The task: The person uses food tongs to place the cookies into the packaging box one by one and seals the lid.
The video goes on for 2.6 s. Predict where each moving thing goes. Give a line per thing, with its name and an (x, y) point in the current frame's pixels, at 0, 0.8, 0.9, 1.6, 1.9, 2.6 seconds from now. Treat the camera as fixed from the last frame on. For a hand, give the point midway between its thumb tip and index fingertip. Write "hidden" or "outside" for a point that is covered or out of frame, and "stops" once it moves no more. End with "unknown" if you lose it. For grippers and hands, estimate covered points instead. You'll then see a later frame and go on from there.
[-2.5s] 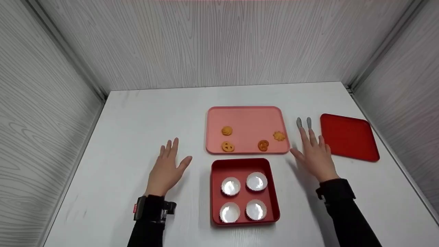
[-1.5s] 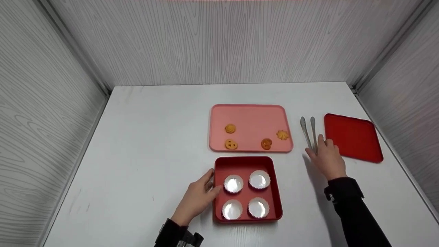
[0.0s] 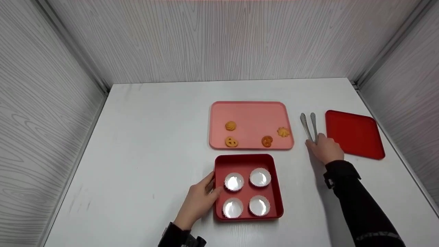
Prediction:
metal food tongs: (311, 132) (321, 131) (322, 130) (319, 122) (317, 120) (305, 127)
right hand: (309, 142) (321, 135) (321, 134) (313, 122) (312, 121) (302, 131)

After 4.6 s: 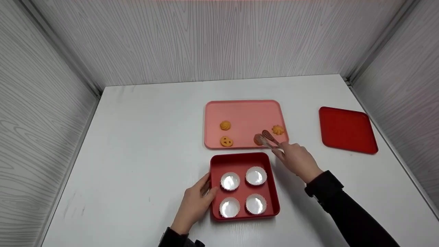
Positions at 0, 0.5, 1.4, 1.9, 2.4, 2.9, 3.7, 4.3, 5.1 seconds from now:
metal food tongs: (277, 145) (275, 147) (276, 145) (275, 144) (276, 145) (277, 146) (280, 149) (282, 152) (278, 180)
pretzel-shaped cookie with brown top: (259, 139) (259, 139) (261, 136) (261, 135) (261, 135) (261, 135) (264, 138) (263, 139) (259, 172)
right hand: (274, 151) (275, 152) (274, 150) (275, 149) (276, 150) (275, 149) (277, 149) (283, 157) (285, 184)

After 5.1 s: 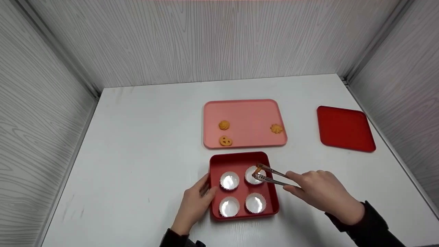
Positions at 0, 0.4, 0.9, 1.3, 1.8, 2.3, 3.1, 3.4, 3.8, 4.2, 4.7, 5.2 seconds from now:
metal food tongs: (278, 178) (275, 182) (271, 179) (270, 176) (272, 168) (283, 148) (292, 138) (291, 137) stops
right hand: (285, 182) (280, 184) (275, 182) (272, 178) (276, 170) (286, 151) (292, 142) (291, 140) (290, 138) stops

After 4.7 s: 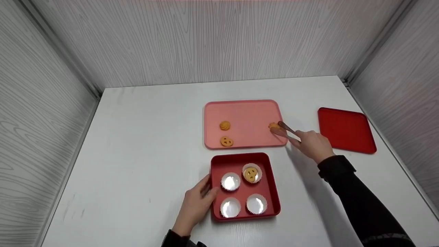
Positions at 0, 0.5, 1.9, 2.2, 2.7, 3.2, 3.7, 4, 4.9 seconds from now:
metal food tongs: (290, 134) (290, 136) (291, 137) (292, 138) (288, 137) (286, 137) (287, 138) (288, 139) (277, 143)
flower-shaped golden cookie: (274, 127) (274, 127) (273, 130) (273, 131) (271, 130) (271, 130) (272, 131) (272, 130) (260, 134)
right hand: (290, 137) (289, 137) (291, 140) (292, 142) (286, 139) (285, 137) (284, 140) (286, 140) (280, 146)

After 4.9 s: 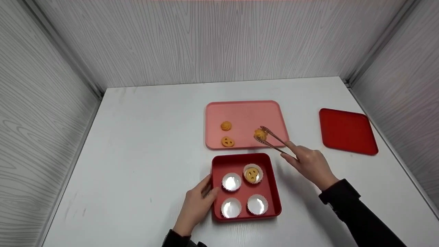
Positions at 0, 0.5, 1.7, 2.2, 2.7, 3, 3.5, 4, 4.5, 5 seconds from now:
metal food tongs: (279, 144) (263, 163) (252, 182) (252, 182) (251, 182) (252, 179) (258, 158) (256, 147) (250, 142) (248, 142)
flower-shaped golden cookie: (261, 134) (244, 156) (233, 180) stops
right hand: (281, 146) (267, 165) (255, 182) (254, 182) (254, 183) (255, 180) (261, 161) (255, 150) (249, 145) (247, 146)

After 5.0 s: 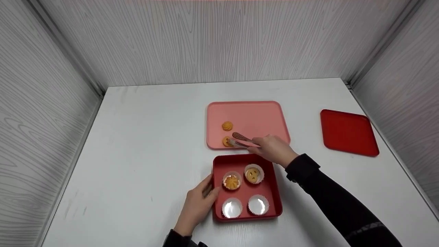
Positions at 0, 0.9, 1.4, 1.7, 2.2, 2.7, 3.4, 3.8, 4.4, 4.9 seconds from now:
metal food tongs: (250, 143) (247, 140) (248, 140) (248, 140) (249, 141) (255, 141) (265, 149) (273, 158) (279, 178) (281, 189)
golden pretzel-shaped cookie: (228, 141) (231, 139) (232, 138) (232, 138) (234, 138) (236, 136) (246, 141) (252, 151) (259, 174) (260, 190)
right hand: (248, 146) (246, 142) (248, 142) (248, 143) (250, 144) (254, 144) (266, 151) (275, 160) (284, 178) (285, 190)

